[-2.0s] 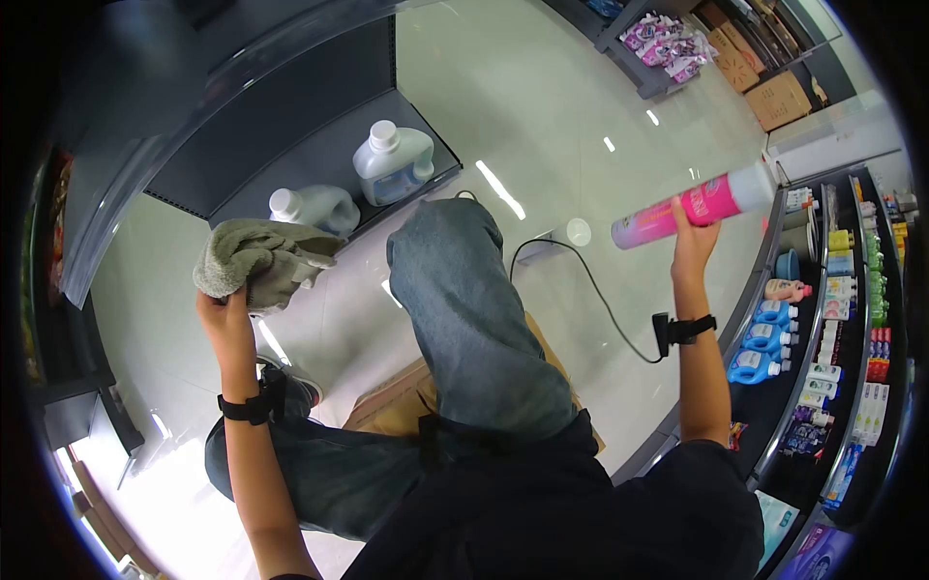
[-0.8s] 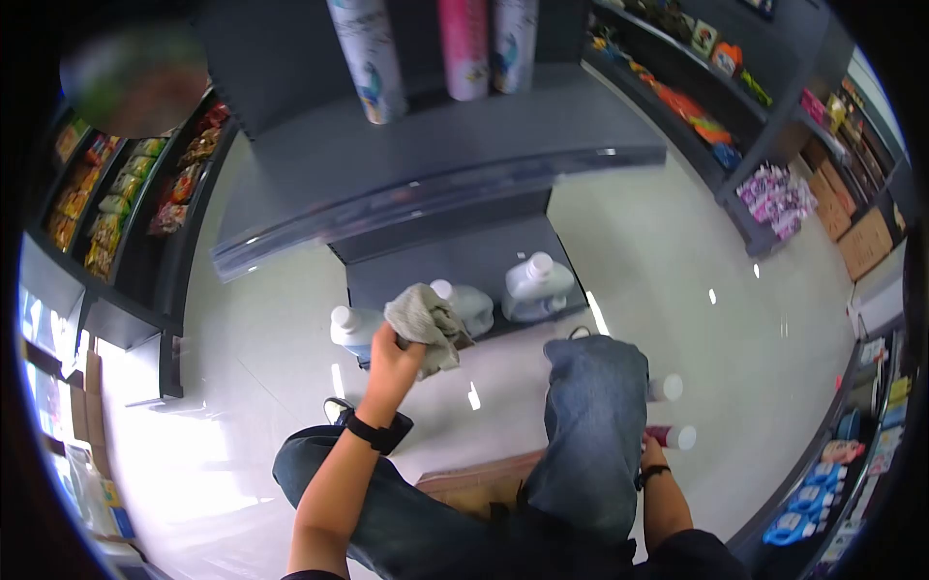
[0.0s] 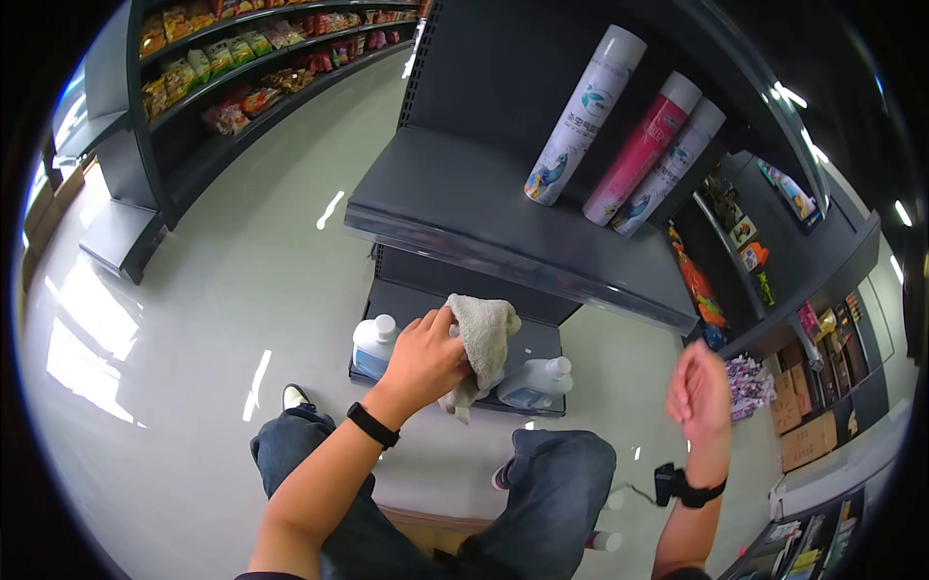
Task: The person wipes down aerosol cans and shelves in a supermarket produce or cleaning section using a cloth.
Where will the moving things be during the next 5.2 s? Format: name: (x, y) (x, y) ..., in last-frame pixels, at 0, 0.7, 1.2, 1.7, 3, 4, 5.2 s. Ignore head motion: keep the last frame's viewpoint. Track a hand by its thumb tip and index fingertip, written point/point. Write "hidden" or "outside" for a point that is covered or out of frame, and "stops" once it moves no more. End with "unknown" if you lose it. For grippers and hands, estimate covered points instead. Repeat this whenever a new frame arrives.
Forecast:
gray cleaning cloth: (482, 341) (466, 324) (470, 328) (429, 383) (476, 378) (469, 381) (437, 343)
white aerosol can with teal logo: (585, 116) (584, 114) (645, 160) (569, 373) (569, 353) (495, 337) (425, 308)
left hand: (468, 361)/(474, 335) (468, 357)/(472, 312) (480, 357)/(477, 305) (443, 340)/(459, 333) (486, 411)/(490, 362) (486, 393)/(469, 338) (442, 335)/(417, 301)
right hand: (704, 342)/(686, 374) (570, 117)/(585, 110) (581, 194)/(600, 162) (513, 376)/(551, 327) (554, 368)/(549, 336) (516, 374)/(482, 361) (461, 411)/(465, 371)

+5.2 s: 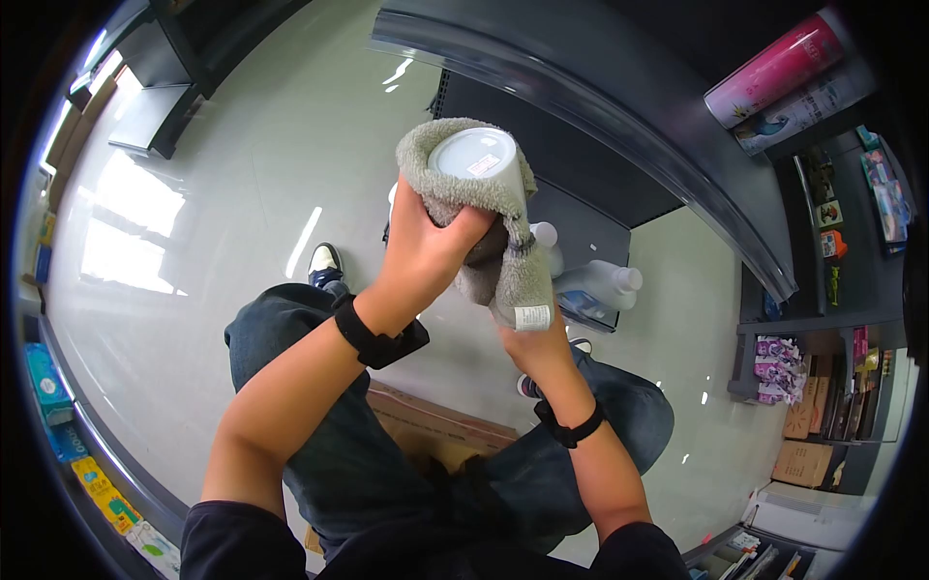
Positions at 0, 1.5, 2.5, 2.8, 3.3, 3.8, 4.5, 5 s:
gray cleaning cloth: (486, 217) (489, 208) (516, 265) (510, 242) (489, 214) (526, 267) (528, 278) (532, 282)
white aerosol can with teal logo: (479, 167) (517, 297) (542, 223) (528, 205) (503, 295) (553, 218) (554, 221) (577, 271)
left hand: (496, 207)/(466, 151) (478, 165)/(497, 163) (546, 267)/(531, 200) (541, 262)/(510, 180) (502, 184)/(493, 170) (550, 266)/(525, 207) (559, 295)/(536, 217) (552, 329)/(556, 251)
right hand: (502, 312)/(519, 261) (511, 332)/(536, 284) (497, 326)/(517, 280) (500, 325)/(526, 276) (488, 335)/(514, 282) (483, 336)/(493, 293) (502, 338)/(514, 295) (574, 325)/(589, 260)

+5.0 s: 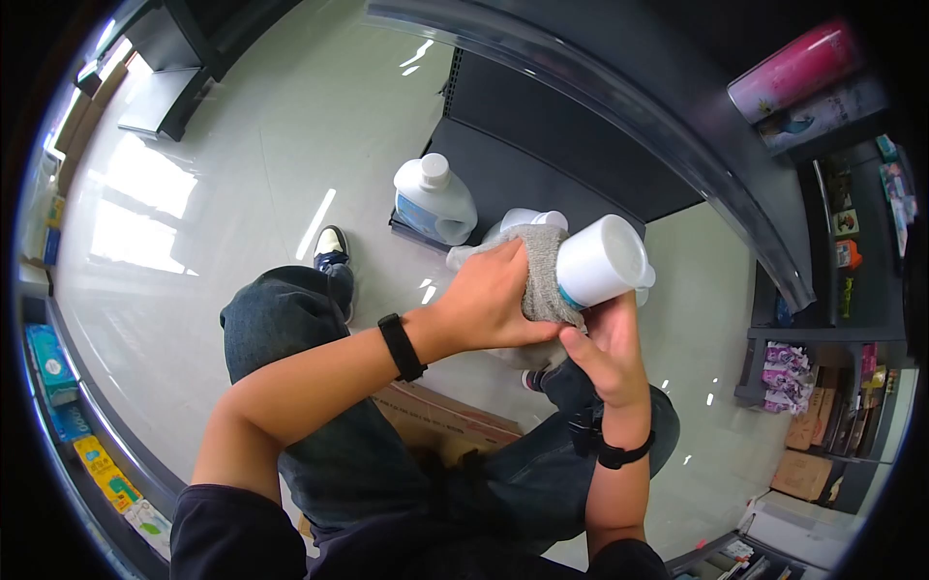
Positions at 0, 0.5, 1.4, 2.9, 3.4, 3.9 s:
gray cleaning cloth: (537, 275) (558, 314) (518, 309) (523, 304) (521, 299) (542, 265)
white aerosol can with teal logo: (586, 267) (645, 298) (656, 287) (663, 405) (639, 396) (656, 389)
left hand: (557, 327)/(564, 244) (560, 352)/(572, 277) (525, 324)/(527, 280) (518, 285)/(520, 265) (522, 281)/(524, 261) (538, 268)/(542, 223)
right hand: (579, 325)/(600, 255) (686, 316)/(698, 278) (757, 316)/(744, 287) (691, 395)/(698, 398) (665, 389)/(674, 394) (698, 374)/(709, 374)

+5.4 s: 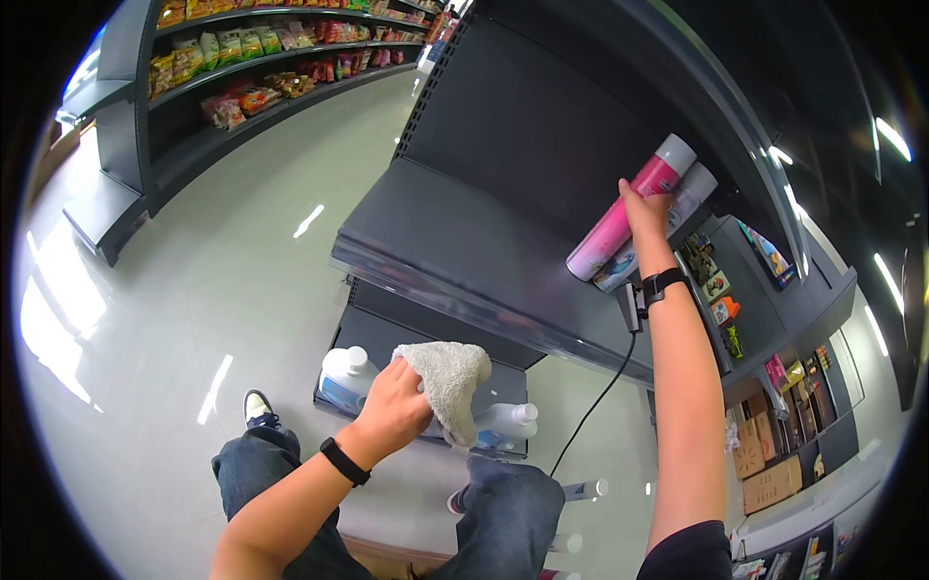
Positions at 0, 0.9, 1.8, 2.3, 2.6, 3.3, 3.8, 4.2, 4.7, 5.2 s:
gray cleaning cloth: (447, 383) (417, 432) (443, 434) (455, 435) (450, 429) (444, 418) (443, 417) (444, 417) (440, 423) (434, 411)
pink aerosol can with white cap: (629, 209) (577, 407) (537, 416) (515, 390) (481, 390) (475, 393) (474, 393) (475, 390) (455, 382) (437, 374)
left hand: (440, 400)/(458, 377) (460, 398)/(456, 380) (457, 444)/(455, 418) (477, 446)/(466, 408) (477, 441)/(460, 396) (475, 437)/(458, 386) (470, 441)/(454, 386) (471, 438)/(453, 386) (463, 422)/(441, 377) (456, 415)/(433, 371)
right hand: (624, 184)/(668, 194) (617, 416)/(626, 352) (571, 409)/(555, 392) (513, 423)/(492, 392) (490, 425)/(468, 406) (475, 434)/(451, 421) (479, 434)/(455, 420) (482, 431)/(460, 416) (438, 463)/(433, 428) (424, 454)/(440, 421)

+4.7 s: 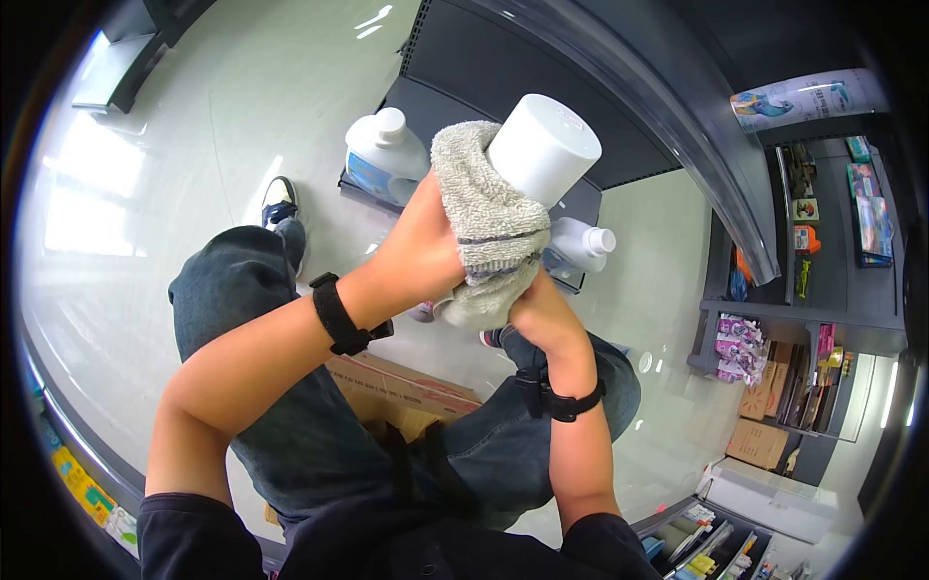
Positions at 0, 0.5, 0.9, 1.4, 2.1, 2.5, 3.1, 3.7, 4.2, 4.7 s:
gray cleaning cloth: (491, 225) (486, 201) (485, 203) (490, 199) (480, 193) (474, 190) (478, 194) (500, 204) (485, 190) (487, 192)
pink aerosol can with white cap: (525, 171) (504, 155) (507, 158) (507, 155) (509, 267) (514, 265) (506, 276) (531, 257) (518, 198) (464, 323)
left hand: (533, 231)/(510, 144) (522, 215)/(497, 134) (502, 208)/(505, 164) (510, 201)/(504, 154) (483, 147)/(501, 133) (455, 134)/(485, 125) (471, 144)/(493, 137) (520, 227)/(515, 150) (483, 176)/(476, 143) (508, 198)/(480, 124)
right hand: (475, 288)/(479, 232) (458, 269)/(492, 223) (454, 286)/(483, 241) (456, 280)/(470, 261) (476, 278)/(507, 239) (479, 283)/(511, 239) (480, 280)/(514, 237) (497, 271)/(527, 229) (478, 273)/(507, 234) (447, 294)/(477, 245)

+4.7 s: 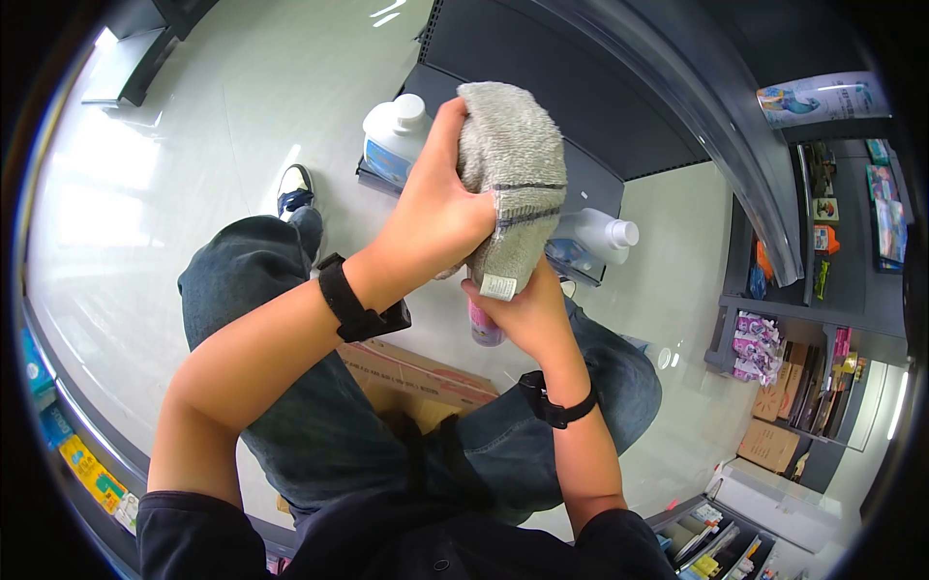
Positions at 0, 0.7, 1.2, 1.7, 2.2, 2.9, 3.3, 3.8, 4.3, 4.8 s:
gray cleaning cloth: (512, 181) (528, 232) (514, 212) (531, 232) (528, 235) (513, 248) (484, 248) (475, 203) (473, 189) (477, 214)
pink aerosol can with white cap: (485, 316) (568, 199) (528, 180) (570, 201) (558, 224) (602, 243) (629, 252) (628, 224) (624, 209) (626, 231)
left hand: (535, 188)/(505, 110) (547, 260)/(558, 199) (539, 196)/(541, 165) (562, 274)/(557, 173) (546, 262)/(547, 186) (520, 273)/(544, 203) (497, 274)/(518, 208) (503, 196)/(511, 150) (490, 155)/(509, 137) (508, 214)/(529, 160)
right hand: (468, 286)/(499, 235) (495, 264)/(537, 218) (474, 274)/(513, 214) (479, 284)/(488, 250) (589, 243)/(595, 193) (724, 274)/(692, 228) (763, 288)/(739, 246) (752, 279)/(718, 247) (741, 274)/(701, 248) (740, 276)/(704, 247)

